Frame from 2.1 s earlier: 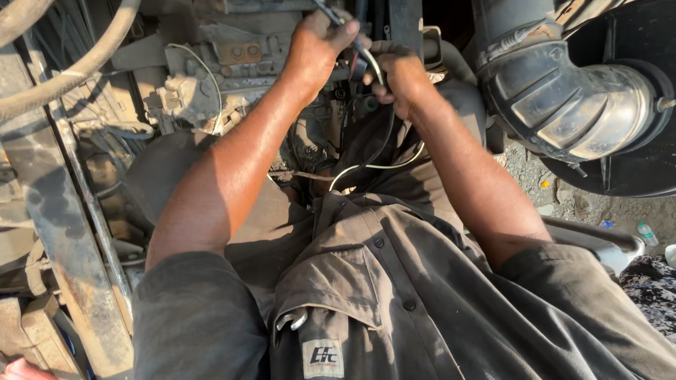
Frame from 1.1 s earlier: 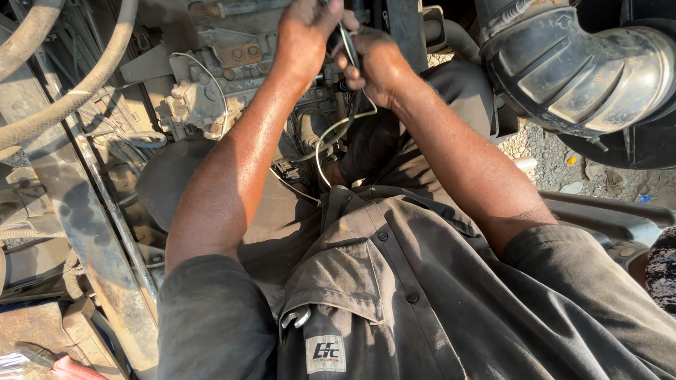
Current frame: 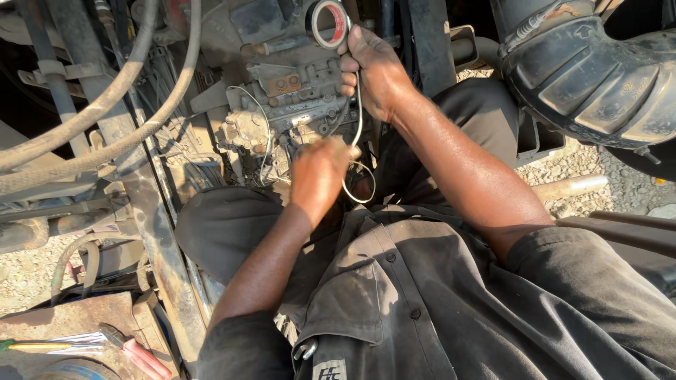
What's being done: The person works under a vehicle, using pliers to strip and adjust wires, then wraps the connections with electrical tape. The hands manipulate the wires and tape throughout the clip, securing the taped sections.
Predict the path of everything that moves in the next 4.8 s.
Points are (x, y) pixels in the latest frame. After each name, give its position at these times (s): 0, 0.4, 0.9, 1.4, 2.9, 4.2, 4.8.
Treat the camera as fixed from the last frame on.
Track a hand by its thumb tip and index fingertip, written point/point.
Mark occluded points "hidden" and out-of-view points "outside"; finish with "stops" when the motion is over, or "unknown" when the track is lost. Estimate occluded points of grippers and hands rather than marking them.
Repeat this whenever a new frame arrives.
roll of black electrical tape: (327, 23) (329, 77) (326, 95) (319, 77) hidden (306, 105) (286, 102)
partly taped black and white wire bundle: (358, 84) (329, 48) (329, 71) (335, 81) (297, 75) (292, 73) (285, 74)
left hand: (350, 149)/(334, 142) (308, 45)/(324, 41) (325, 51)/(323, 60) (303, 37)/(303, 46) (280, 63)/(267, 44) (286, 56)/(284, 73) (280, 54)/(269, 49)
right hand: (355, 25)/(345, 52) (351, 67)/(346, 83) (327, 94)/(343, 68) (356, 73)/(347, 63) (311, 81)/(304, 79) (306, 94)/(305, 69) (294, 92)/(294, 57)

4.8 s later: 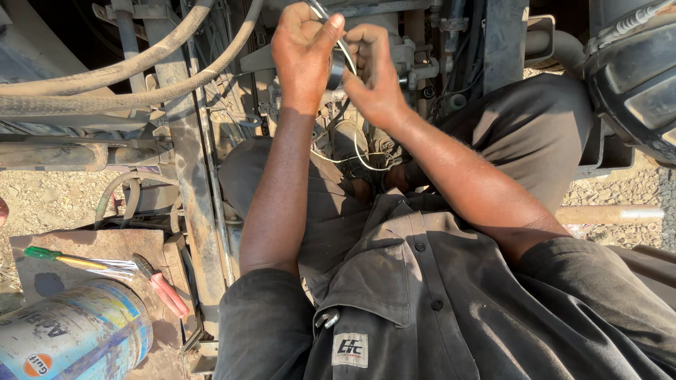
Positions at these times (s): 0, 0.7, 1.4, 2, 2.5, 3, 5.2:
roll of black electrical tape: (336, 72) (325, 72) (320, 59) (328, 47) (323, 58) (319, 70) (310, 70)
partly taped black and white wire bundle: (340, 42) (325, 36) (310, 26) (305, 29) (318, 46) (327, 42) (321, 54)
left hand: (339, 20)/(328, 14) (313, 7)/outside outside outside (304, 6)/outside (319, 16)/(308, 14) unknown
right hand: (346, 63)/(352, 25) (354, 46)/(347, 22) (319, 69)/(326, 44) (309, 75)/(328, 39) (328, 36)/(316, 37) (327, 48)/(334, 32) (320, 52)/(320, 31)

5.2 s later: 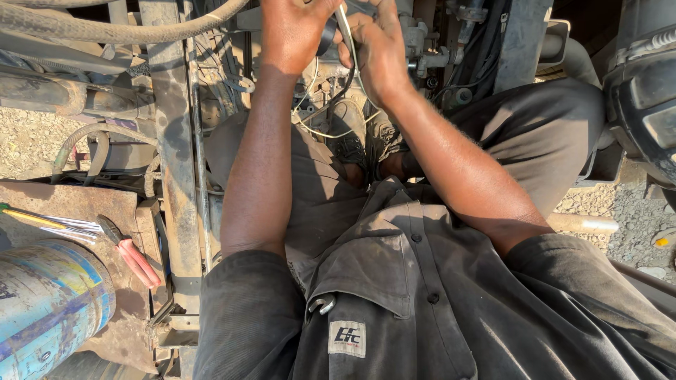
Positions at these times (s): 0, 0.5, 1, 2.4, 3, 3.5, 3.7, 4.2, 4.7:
roll of black electrical tape: (328, 37) (334, 35) (320, 51) (362, 53) (350, 55) outside outside (423, 2) outside
partly taped black and white wire bundle: (343, 21) (341, 24) (336, 24) (346, 22) (361, 31) outside outside outside outside
right hand: (343, 18)/outside (341, 37)/(340, 34) (336, 45)/(329, 26) (361, 39)/(363, 25) (348, 52)/(364, 24) outside outside (429, 8)/outside outside

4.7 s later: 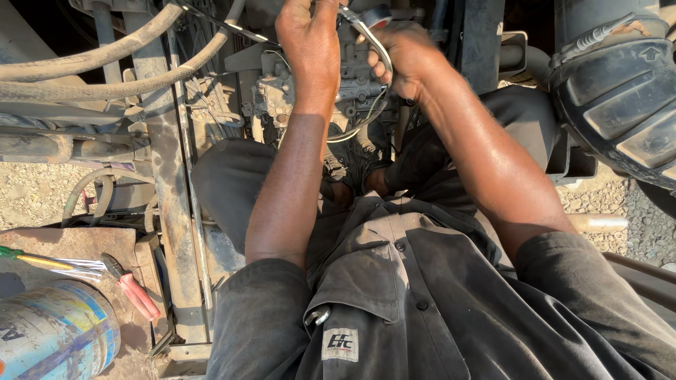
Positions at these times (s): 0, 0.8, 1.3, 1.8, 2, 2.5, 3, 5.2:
roll of black electrical tape: (375, 19) (351, 57) (369, 52) (353, 48) (346, 47) (352, 67) (358, 61) outside
partly taped black and white wire bundle: (359, 25) (355, 37) (349, 21) (349, 26) (349, 19) (345, 23) (352, 39) (302, 11)
left hand: outside (344, 9)/(343, 3) outside outside outside (355, 14)/outside (348, 15)/outside outside
right hand: (376, 22)/(367, 27) (358, 45)/(348, 48) (368, 38)/(370, 23) (364, 48)/(364, 25) (345, 60)/(359, 25) (369, 47)/(362, 22) (361, 58)/(355, 48) (321, 9)/outside

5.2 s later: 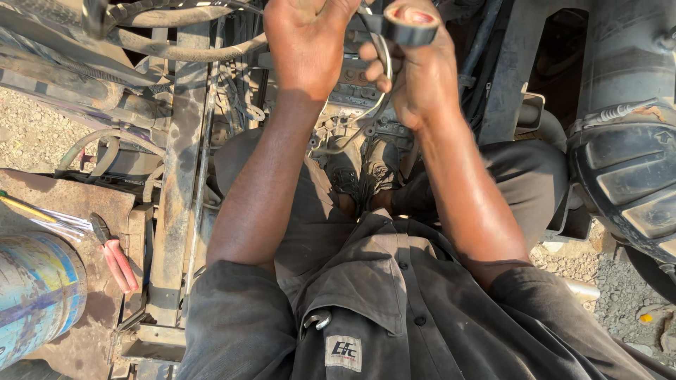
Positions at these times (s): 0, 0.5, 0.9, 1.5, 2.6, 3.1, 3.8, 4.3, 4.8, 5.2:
roll of black electrical tape: (410, 23) (347, 63) (438, 25) outside (273, 26) outside (302, 26) (352, 53) (353, 66) (382, 72)
partly taped black and white wire bundle: (372, 27) (366, 45) (404, 58) (366, 22) (330, 51) (304, 28) (353, 56) (330, 10) (361, 49) (348, 67)
left hand: outside (373, 20)/(355, 8) outside outside outside outside outside outside (344, 30)/outside (332, 51)/(303, 30)
right hand: (387, 30)/(383, 18) (364, 63)/(381, 37) (419, 1)/(402, 20) (545, 184)/(523, 188) (524, 147)/(502, 157) (457, 148)/(452, 130) (458, 135)/(473, 61) (357, 49)/(359, 10) (382, 57)/(376, 22) (382, 74)/(377, 64)

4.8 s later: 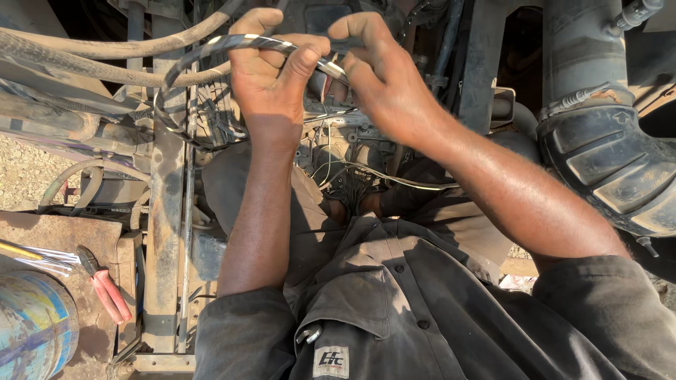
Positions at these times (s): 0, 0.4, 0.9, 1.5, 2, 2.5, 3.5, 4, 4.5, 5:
roll of black electrical tape: (320, 82) (350, 84) (322, 132) (334, 133) (330, 160) (356, 137) (352, 166) (357, 155) (361, 145) (368, 132)
partly taped black and white wire bundle: (325, 65) (317, 82) (317, 103) (319, 142) (321, 134) (335, 137) (342, 138) (348, 136) (349, 144) (334, 134)
left hand: (306, 49)/(277, 21) (299, 69)/(270, 52) (307, 101)/(291, 89) (287, 135)/(282, 125) (309, 128)/(308, 122) (319, 129)/(316, 120) (333, 128)/(325, 120) (338, 131)/(327, 122) (336, 135)/(333, 121) (322, 127)/(320, 117)
right hand: (347, 72)/(337, 39) (350, 86)/(345, 77) (339, 131)/(322, 108) (340, 137)/(335, 138) (339, 158)/(327, 138) (356, 129)/(352, 110) (360, 149)/(342, 136) (361, 141)/(349, 124) (365, 139)/(362, 135) (366, 121)/(360, 117)

